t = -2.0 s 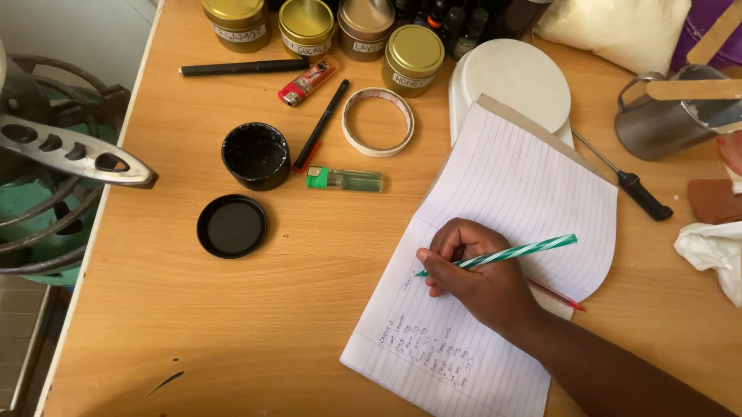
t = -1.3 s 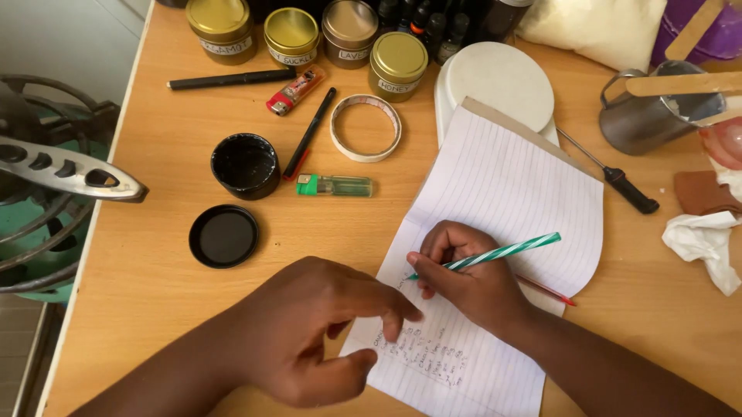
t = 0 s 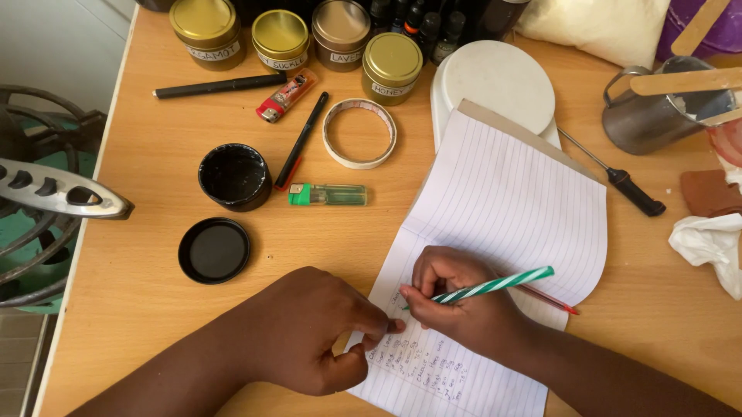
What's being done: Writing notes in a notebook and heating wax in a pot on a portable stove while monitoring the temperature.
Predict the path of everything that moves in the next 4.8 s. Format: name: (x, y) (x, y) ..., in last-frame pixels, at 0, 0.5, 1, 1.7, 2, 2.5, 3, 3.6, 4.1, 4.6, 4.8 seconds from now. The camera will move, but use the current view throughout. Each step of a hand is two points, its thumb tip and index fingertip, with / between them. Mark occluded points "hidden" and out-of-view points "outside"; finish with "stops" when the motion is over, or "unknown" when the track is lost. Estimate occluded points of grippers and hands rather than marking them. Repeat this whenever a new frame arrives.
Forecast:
green and white striped pen: (479, 288) (479, 282) (480, 283) (481, 278) (484, 272) stops
left hand: (351, 358)/(376, 355) (352, 355)/(374, 353) (350, 359)/(382, 351) (352, 359)/(374, 356) (350, 361)/(378, 351) (349, 351)/(393, 332) (348, 348)/(391, 331) (346, 348)/(394, 329) (349, 347)/(385, 335) stops
right hand: (402, 291)/(434, 303) (404, 284)/(436, 298) (403, 285)/(436, 299) (405, 279)/(436, 293) (409, 272)/(438, 287) (410, 275)/(441, 288) (406, 275)/(437, 288) (409, 272)/(438, 289) stops

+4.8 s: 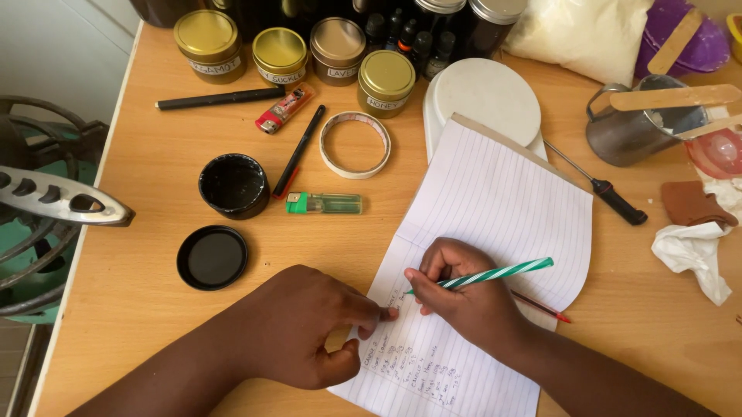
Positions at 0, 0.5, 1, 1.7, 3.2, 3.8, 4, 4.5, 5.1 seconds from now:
green and white striped pen: (479, 277) (482, 277) (480, 277) (483, 279) (483, 288) (473, 294) (474, 287) stops
left hand: (345, 350)/(380, 337) (346, 349)/(374, 341) (346, 349)/(374, 341) (345, 350)/(372, 340) (348, 368)/(405, 342) (348, 363)/(400, 344) (348, 364)/(403, 342) (346, 369)/(365, 362) (346, 364)/(358, 362)
right hand: (406, 275)/(434, 289) (409, 272)/(435, 286) (409, 272)/(437, 287) (412, 269)/(440, 287) (407, 289)/(438, 302) (398, 299)/(431, 311) stops

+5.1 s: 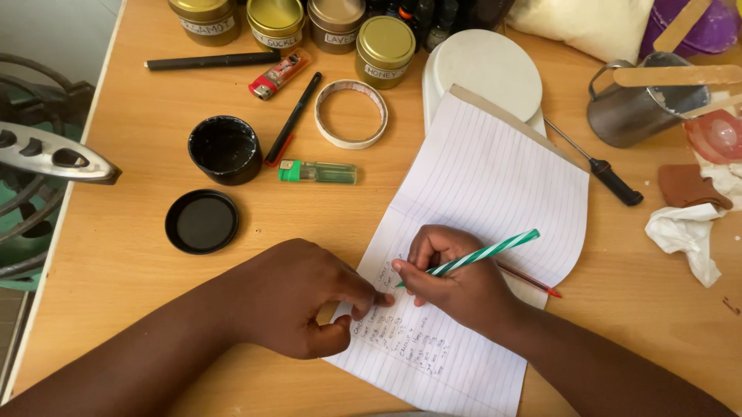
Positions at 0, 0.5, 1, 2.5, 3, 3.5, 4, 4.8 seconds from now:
left hand: (336, 327)/(348, 326) (338, 329)/(354, 327) (338, 328)/(356, 327) (338, 326)/(375, 322) (339, 327)/(370, 324) (338, 328)/(373, 323) stops
right hand: (394, 266)/(426, 277) (393, 267)/(423, 277) (396, 262)/(427, 275) (398, 263)/(431, 275) (400, 256)/(433, 270) (401, 252)/(434, 266) (404, 247)/(434, 263) (407, 248)/(434, 262)

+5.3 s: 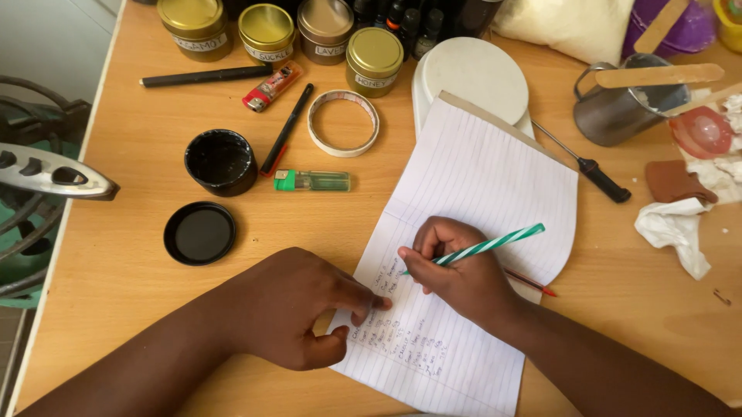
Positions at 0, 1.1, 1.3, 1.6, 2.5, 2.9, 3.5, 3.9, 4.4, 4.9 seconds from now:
green and white striped pen: (472, 250) (469, 267) (470, 265) (468, 267) (467, 264) (472, 263) (473, 261) stops
left hand: (334, 338)/(381, 321) (339, 349)/(394, 325) stops
right hand: (400, 252)/(431, 268) (395, 276)/(427, 288) (396, 275)/(428, 287) (392, 279)/(427, 288) (394, 275)/(427, 285) (398, 271)/(430, 283) (400, 270)/(431, 281) (402, 269)/(434, 282) (401, 266)/(433, 277) (405, 262)/(436, 277)

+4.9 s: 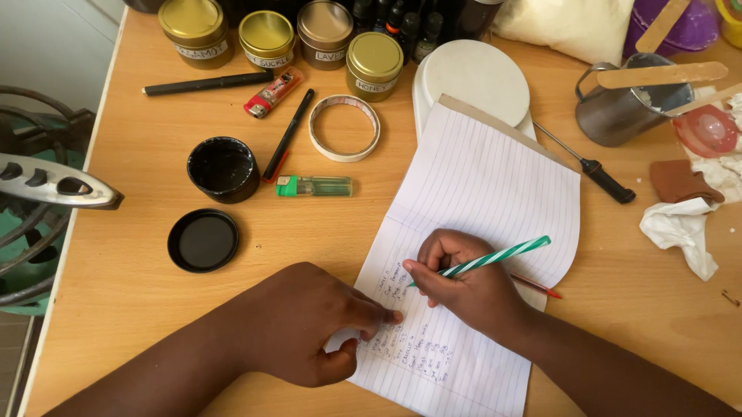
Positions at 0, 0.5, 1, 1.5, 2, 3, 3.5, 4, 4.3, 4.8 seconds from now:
green and white striped pen: (479, 262) (486, 259) (483, 263) (485, 262) (486, 261) (481, 277) stops
left hand: (345, 351)/(399, 327) (342, 350)/(399, 327) (342, 350)/(399, 327) (342, 350)/(398, 327) (342, 351)/(397, 329) (341, 349)/(389, 332) (340, 350)/(382, 339) stops
right hand: (407, 265)/(438, 280) (412, 259)/(439, 275) (409, 260)/(437, 275) (411, 257)/(439, 275) (413, 255)/(440, 273) (404, 285)/(436, 296) (404, 283)/(439, 295) (405, 279)/(436, 292) (405, 279)/(437, 290) (410, 275)/(442, 288)

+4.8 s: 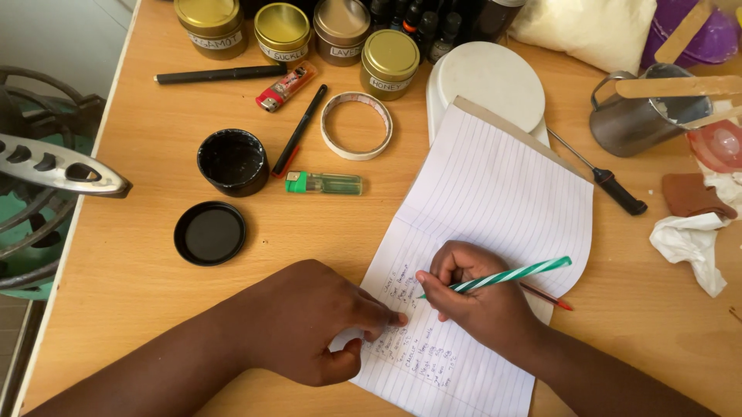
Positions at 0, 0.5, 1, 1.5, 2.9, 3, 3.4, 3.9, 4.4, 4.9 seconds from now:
green and white striped pen: (494, 279) (494, 276) (497, 272) (497, 273) (502, 274) (501, 272) (502, 272) (503, 271) (505, 273) (545, 280)
left hand: (345, 350)/(391, 340) (346, 350)/(393, 337) (345, 350)/(397, 334) (347, 349)/(394, 337) (347, 350)/(400, 332) (346, 350)/(400, 332) (346, 349)/(396, 334) (346, 350)/(399, 332) (350, 364)/(402, 338) (352, 374)/(404, 357)
right hand: (418, 278)/(450, 293) (417, 277)/(448, 294) (420, 272)/(449, 289) (421, 272)/(448, 287) (425, 265)/(455, 283) (427, 264)/(454, 284) (429, 262)/(453, 282) (429, 261)/(456, 282) (427, 263)/(455, 284) (450, 288)/(484, 303)

